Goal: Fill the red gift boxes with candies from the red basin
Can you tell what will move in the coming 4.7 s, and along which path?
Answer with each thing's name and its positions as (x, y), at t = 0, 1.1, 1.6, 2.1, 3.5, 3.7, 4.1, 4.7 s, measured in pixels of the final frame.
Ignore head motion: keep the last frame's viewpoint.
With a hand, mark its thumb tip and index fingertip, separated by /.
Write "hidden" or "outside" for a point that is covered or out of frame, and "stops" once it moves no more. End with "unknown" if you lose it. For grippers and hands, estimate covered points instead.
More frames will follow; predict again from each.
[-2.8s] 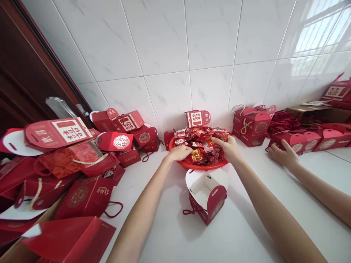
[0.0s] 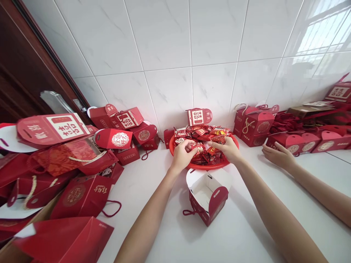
left hand: (197, 149)/(196, 145) (198, 150)/(201, 147) (199, 150)/(198, 148) (194, 147)/(196, 145) (190, 159)/(200, 148) (194, 158)/(202, 150) (209, 161)/(212, 153) (208, 156)/(211, 155)
right hand: (207, 142)/(208, 141) (206, 145)/(206, 145) (207, 143)/(207, 140) (207, 143)/(207, 141) (207, 141)/(206, 141) (208, 140)/(207, 140) (211, 137)/(211, 135) (214, 135)/(214, 136)

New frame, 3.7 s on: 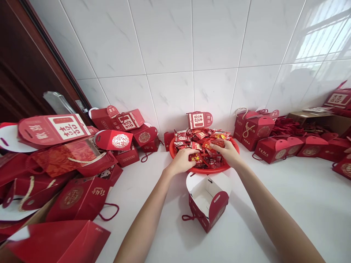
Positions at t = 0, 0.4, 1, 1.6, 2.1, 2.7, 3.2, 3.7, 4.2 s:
small dark red wrapped candies: hidden hidden hidden hidden (206, 149) (202, 144) (199, 141) (203, 141) (197, 141)
small orange-red wrapped candy: hidden (210, 141) (212, 139) (214, 139) (214, 138) (213, 140) (210, 146) (208, 151) (207, 207)
left hand: (194, 161)/(202, 153) (209, 165)/(213, 156) (208, 159)/(211, 158) (210, 166)/(214, 158) (202, 156)/(213, 153) (206, 146)/(206, 141) (201, 141)/(201, 137) (205, 142)/(204, 139) (196, 140)/(198, 136)
right hand: (208, 143)/(207, 143) (211, 140)/(211, 138) (214, 138)/(215, 139) (215, 138)/(215, 138) (216, 137)/(216, 138) (216, 138)/(215, 138) (210, 144)/(210, 141) (210, 144)/(210, 142) (209, 148)/(207, 148)

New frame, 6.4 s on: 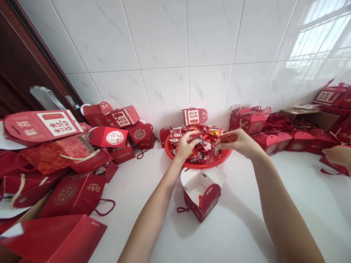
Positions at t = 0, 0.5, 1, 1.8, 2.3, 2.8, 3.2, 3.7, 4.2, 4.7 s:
red gift box with cord handles and rounded flaps: (202, 194) (202, 194) (203, 197) (211, 207) (207, 204) stops
red snack packet with large black character: (228, 138) (215, 138) (224, 141) (226, 170) (220, 163) (206, 160) (196, 157) (199, 155) (200, 167) (200, 169)
small dark red wrapped candies: (197, 138) (202, 139) (212, 144) (208, 184) (200, 202) stops
left hand: (198, 140)/(198, 133) (203, 140)/(201, 133) (196, 177)/(194, 174) (190, 211)/(203, 189) (187, 208)/(199, 181) (199, 176)/(201, 168) (187, 156)/(189, 163) (193, 161)/(193, 162) (194, 166)/(194, 167) (198, 168)/(202, 168)
right hand: (217, 147)/(215, 146) (204, 145)/(203, 138) (212, 150)/(214, 143) (216, 183)/(214, 183) (208, 174)/(206, 166) unknown

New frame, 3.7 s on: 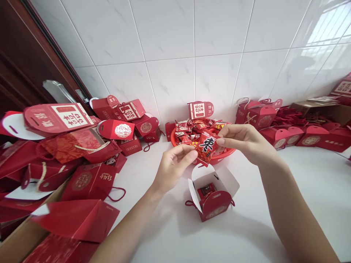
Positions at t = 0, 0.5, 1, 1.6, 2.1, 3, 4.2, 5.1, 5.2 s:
red gift box with cord handles and rounded flaps: (212, 194) (212, 194) (212, 194) (213, 197) (212, 196) (209, 198) (193, 193) (203, 184) (205, 183)
red snack packet with large black character: (207, 146) (208, 158) (208, 160) (207, 195) (207, 195) hidden hidden hidden hidden
left hand: (200, 153)/(200, 154) (201, 157)/(201, 159) (205, 160)/(209, 159) (198, 190)/(199, 184) (206, 202)/(204, 183) (209, 185)/(204, 191) (178, 175)/(186, 165) (190, 171)/(197, 144) (200, 180)/(203, 144)
right hand: (216, 141)/(219, 146) (212, 150)/(216, 150) (211, 154)/(216, 155) (217, 171)/(217, 170) (225, 187)/(225, 178) (221, 192)/(219, 184) (207, 161)/(206, 154) (207, 159)/(208, 150) (202, 163)/(203, 151)

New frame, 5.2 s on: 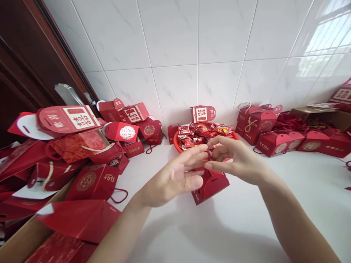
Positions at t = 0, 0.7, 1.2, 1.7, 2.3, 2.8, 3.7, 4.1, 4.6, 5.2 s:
red gift box with cord handles and rounded flaps: (210, 183) (289, 155) (295, 155) (286, 153) (291, 156) stops
red gift box with white interior and gold emblem: (135, 114) (135, 114) (135, 114) (135, 114) (135, 114) (135, 114) (125, 128) (201, 160) (208, 179) (204, 194)
small red hexagonal gift box with round emblem: (150, 129) (150, 129) (150, 129) (150, 129) (150, 129) (150, 129) (156, 131) (157, 138) (159, 152) (159, 152)
left hand: (204, 180)/(206, 146) (198, 156)/(198, 153) (201, 163)/(203, 161) (200, 164)/(203, 161) (201, 166)/(203, 161) (177, 141)/(180, 139) (152, 121)/(159, 121) (175, 149)/(183, 156) (190, 160)/(196, 167) (205, 205)/(204, 180)
right hand: (205, 164)/(206, 153) (307, 113)/(311, 112) (305, 131)/(306, 132) (289, 130)/(287, 130) (246, 132)/(245, 133) (185, 216)/(192, 224) (189, 203)/(191, 210) (217, 150)/(211, 153) (221, 191)/(218, 194) (207, 193)/(201, 180)

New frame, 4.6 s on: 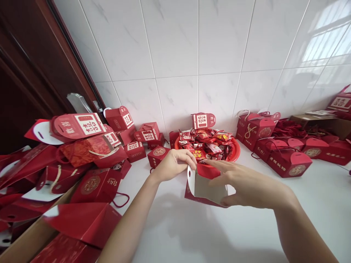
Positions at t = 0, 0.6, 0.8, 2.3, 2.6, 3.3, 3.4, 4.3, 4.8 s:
red gift box with white interior and gold emblem: (207, 184) (204, 199) (206, 200) (208, 193) (208, 198) stops
left hand: (191, 165)/(196, 172) (205, 210)/(204, 185) (207, 221)/(204, 183) (196, 198)/(195, 181) (200, 165)/(200, 165) (210, 162)/(213, 160) (209, 162)/(212, 161) (213, 164)/(213, 163) (210, 149)/(206, 155)
right hand: (220, 196)/(217, 199) (207, 198)/(201, 185) (209, 202)/(213, 191) unknown

